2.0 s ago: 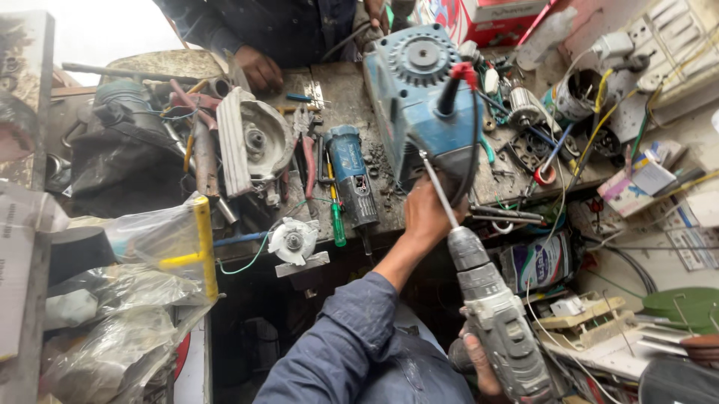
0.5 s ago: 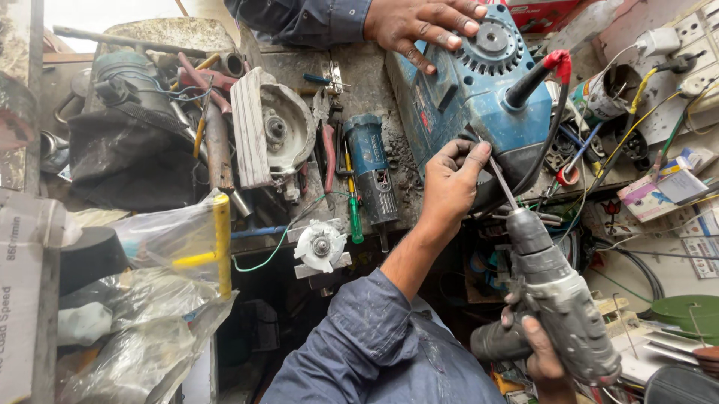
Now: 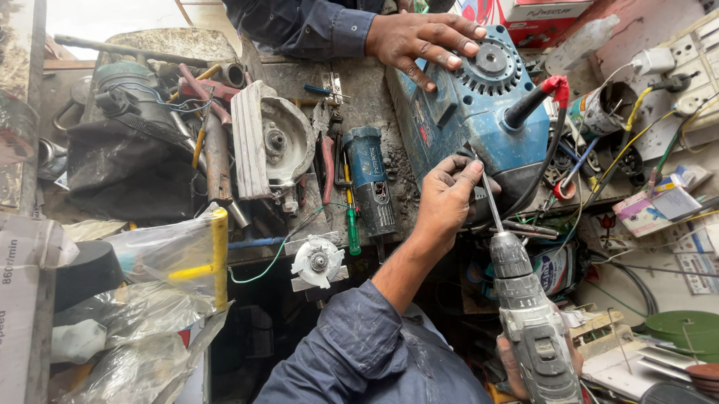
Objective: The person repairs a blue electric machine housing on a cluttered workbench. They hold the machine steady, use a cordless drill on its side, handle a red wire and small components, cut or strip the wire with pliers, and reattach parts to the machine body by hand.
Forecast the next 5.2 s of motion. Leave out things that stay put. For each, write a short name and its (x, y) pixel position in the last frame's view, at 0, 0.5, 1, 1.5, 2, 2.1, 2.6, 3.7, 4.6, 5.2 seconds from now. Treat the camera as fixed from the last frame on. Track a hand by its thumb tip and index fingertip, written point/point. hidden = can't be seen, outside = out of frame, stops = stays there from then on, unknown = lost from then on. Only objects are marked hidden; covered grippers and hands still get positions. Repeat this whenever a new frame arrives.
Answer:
grey cordless drill: (531, 325) (534, 329) (542, 334) (527, 329) (530, 331) (530, 332) (533, 332) (530, 328) (499, 331) (485, 305)
left hand: (477, 163)/(483, 169) (477, 162)/(483, 169) (458, 155)/(468, 165) (455, 152)/(458, 149) (457, 156)/(457, 144) (459, 156)/(459, 145) (463, 153)/(462, 150) (463, 156)/(464, 150) (436, 183)/(434, 183) (447, 180)/(448, 186)
right hand: (503, 343)/(536, 309) (505, 353)/(506, 335) (509, 352)/(514, 331) (495, 349)/(507, 327) (500, 347)/(507, 326) (498, 346)/(509, 323) (503, 347)/(522, 318) (504, 347)/(509, 323) (483, 347)/(509, 329) (467, 321)/(475, 305)

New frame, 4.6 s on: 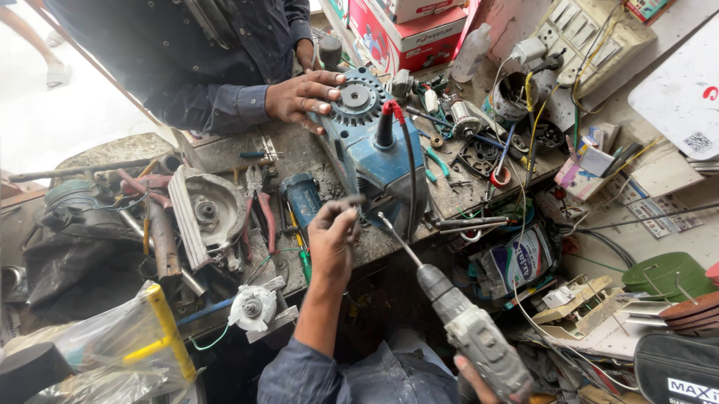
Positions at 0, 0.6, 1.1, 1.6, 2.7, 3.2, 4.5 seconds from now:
grey cordless drill: (474, 333) (449, 311) (453, 313) (452, 315) (457, 332) (500, 357) (468, 305)
left hand: (353, 213)/(352, 213) (381, 204)/(384, 209) (382, 208)/(379, 201) (383, 209)/(386, 203) (372, 206)/(376, 206) (368, 209)/(372, 205) (385, 194)/(386, 187)
right hand: (464, 354)/(481, 329) (435, 332)/(440, 314) (436, 333)/(439, 315) (437, 334)/(439, 324) (447, 355)/(458, 322) (485, 382)/(496, 357) (456, 317)/(466, 284)

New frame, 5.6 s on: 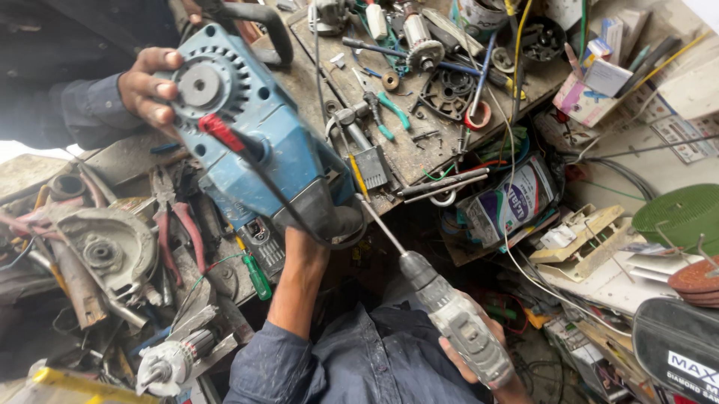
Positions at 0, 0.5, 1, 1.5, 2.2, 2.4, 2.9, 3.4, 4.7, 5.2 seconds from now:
grey cordless drill: (458, 321) (440, 362) (394, 318) (391, 302) (388, 306) (409, 328) (447, 328) (419, 296) (398, 299) (400, 298)
left hand: (308, 199)/(315, 191) (301, 253)/(312, 247) (307, 213)/(318, 210) (305, 205)/(311, 207) (308, 212)/(319, 210) (321, 226)/(331, 226) (319, 233)/(318, 231) (318, 243)/(317, 231) (327, 247)/(325, 233) (328, 245)/(328, 235)
right hand: (443, 338)/(455, 297) (429, 372)/(444, 332) (381, 336)/(382, 313) (373, 321)/(373, 300) (376, 329)/(380, 303) (399, 350)/(400, 324) (430, 346)/(442, 316) (403, 305)/(412, 273) (385, 300)/(403, 269) (390, 300)/(408, 266)

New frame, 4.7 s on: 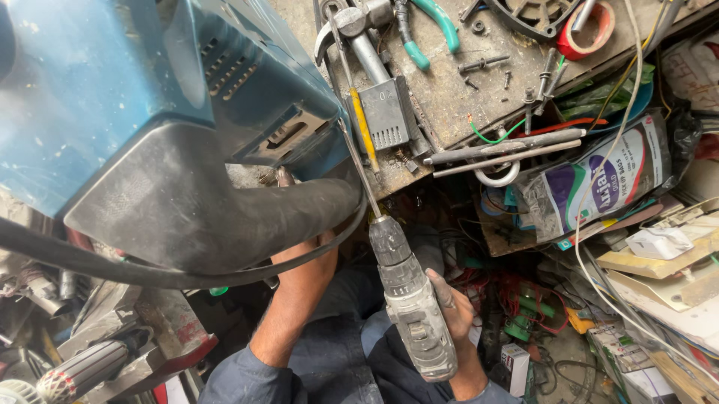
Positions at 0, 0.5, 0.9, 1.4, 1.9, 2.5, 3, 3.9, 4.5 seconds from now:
grey cordless drill: (413, 309) (417, 308) (465, 303) (453, 315) (461, 309) (477, 314) (490, 100) (447, 30) (441, 22)
blue housing cover with black handle: (169, 146) (169, 146) (169, 146) (169, 146) (169, 146) (169, 146) (169, 146) (169, 146) (252, 129)
left hand: (319, 223)/(316, 202) (320, 220)/(322, 206) (318, 218)/(321, 204) (328, 161)/(344, 158) (330, 159)/(339, 154) (328, 158)/(330, 136) (215, 177)/(223, 165) (230, 120)/(237, 104) (147, 185)/(125, 152)
right hand: (395, 305)/(427, 268) (402, 305)/(435, 265) (428, 324)/(431, 289) (428, 332)/(449, 283) (435, 330)/(456, 280) (454, 335)/(470, 294) (499, 179)/(529, 50) (438, 93)/(426, 27) (353, 111)/(354, 95)

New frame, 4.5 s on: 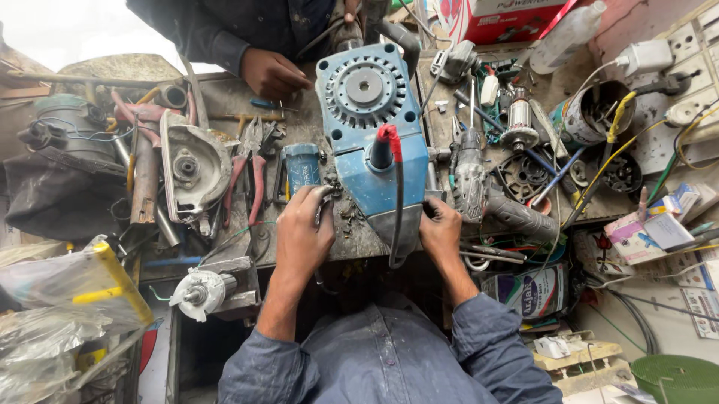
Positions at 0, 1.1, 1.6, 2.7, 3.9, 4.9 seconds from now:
blue housing cover with black handle: (389, 202) (391, 203) (376, 200) (397, 198) (388, 226) (583, 150)
left hand: (328, 205)/(328, 188) (420, 266)/(415, 235) (415, 259)/(402, 224) (391, 293)/(392, 282) (329, 142)/(365, 114) (317, 208)/(320, 189)
right hand: (415, 205)/(416, 196) (415, 225)/(423, 210) (492, 171)/(511, 168) (406, 289)/(407, 290) (374, 260)/(385, 257) (598, 126)/(607, 120)

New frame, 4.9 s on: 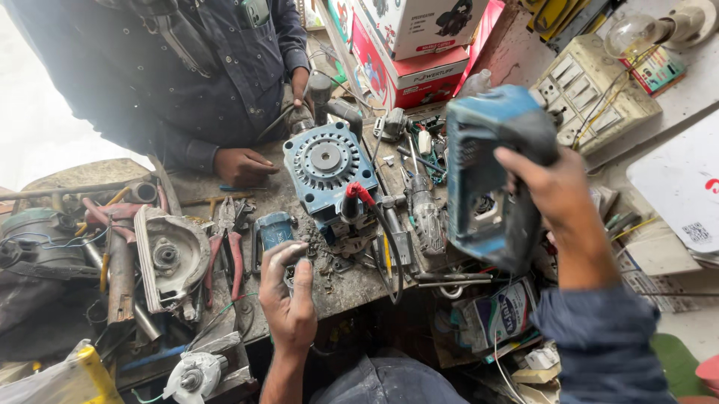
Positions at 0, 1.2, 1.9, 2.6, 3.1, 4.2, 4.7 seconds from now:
blue housing cover with black handle: (500, 177) (367, 17) stops
black power cord with red tape: (358, 193) (362, 190) (362, 186) (385, 199) (372, 226) (368, 243) (380, 252)
left hand: (303, 265)/(303, 248) (354, 210)/(348, 184) (358, 209)/(347, 179) (363, 195)/(364, 185) (375, 194)/(372, 199) (353, 168)/(369, 192) (363, 165)/(371, 185)
right hand: (506, 158)/(511, 153) (406, 239)/(392, 232) (422, 181)/(417, 181) (429, 215)/(423, 217) (398, 257)/(403, 238) (376, 286)/(372, 251) (381, 238)/(377, 224)

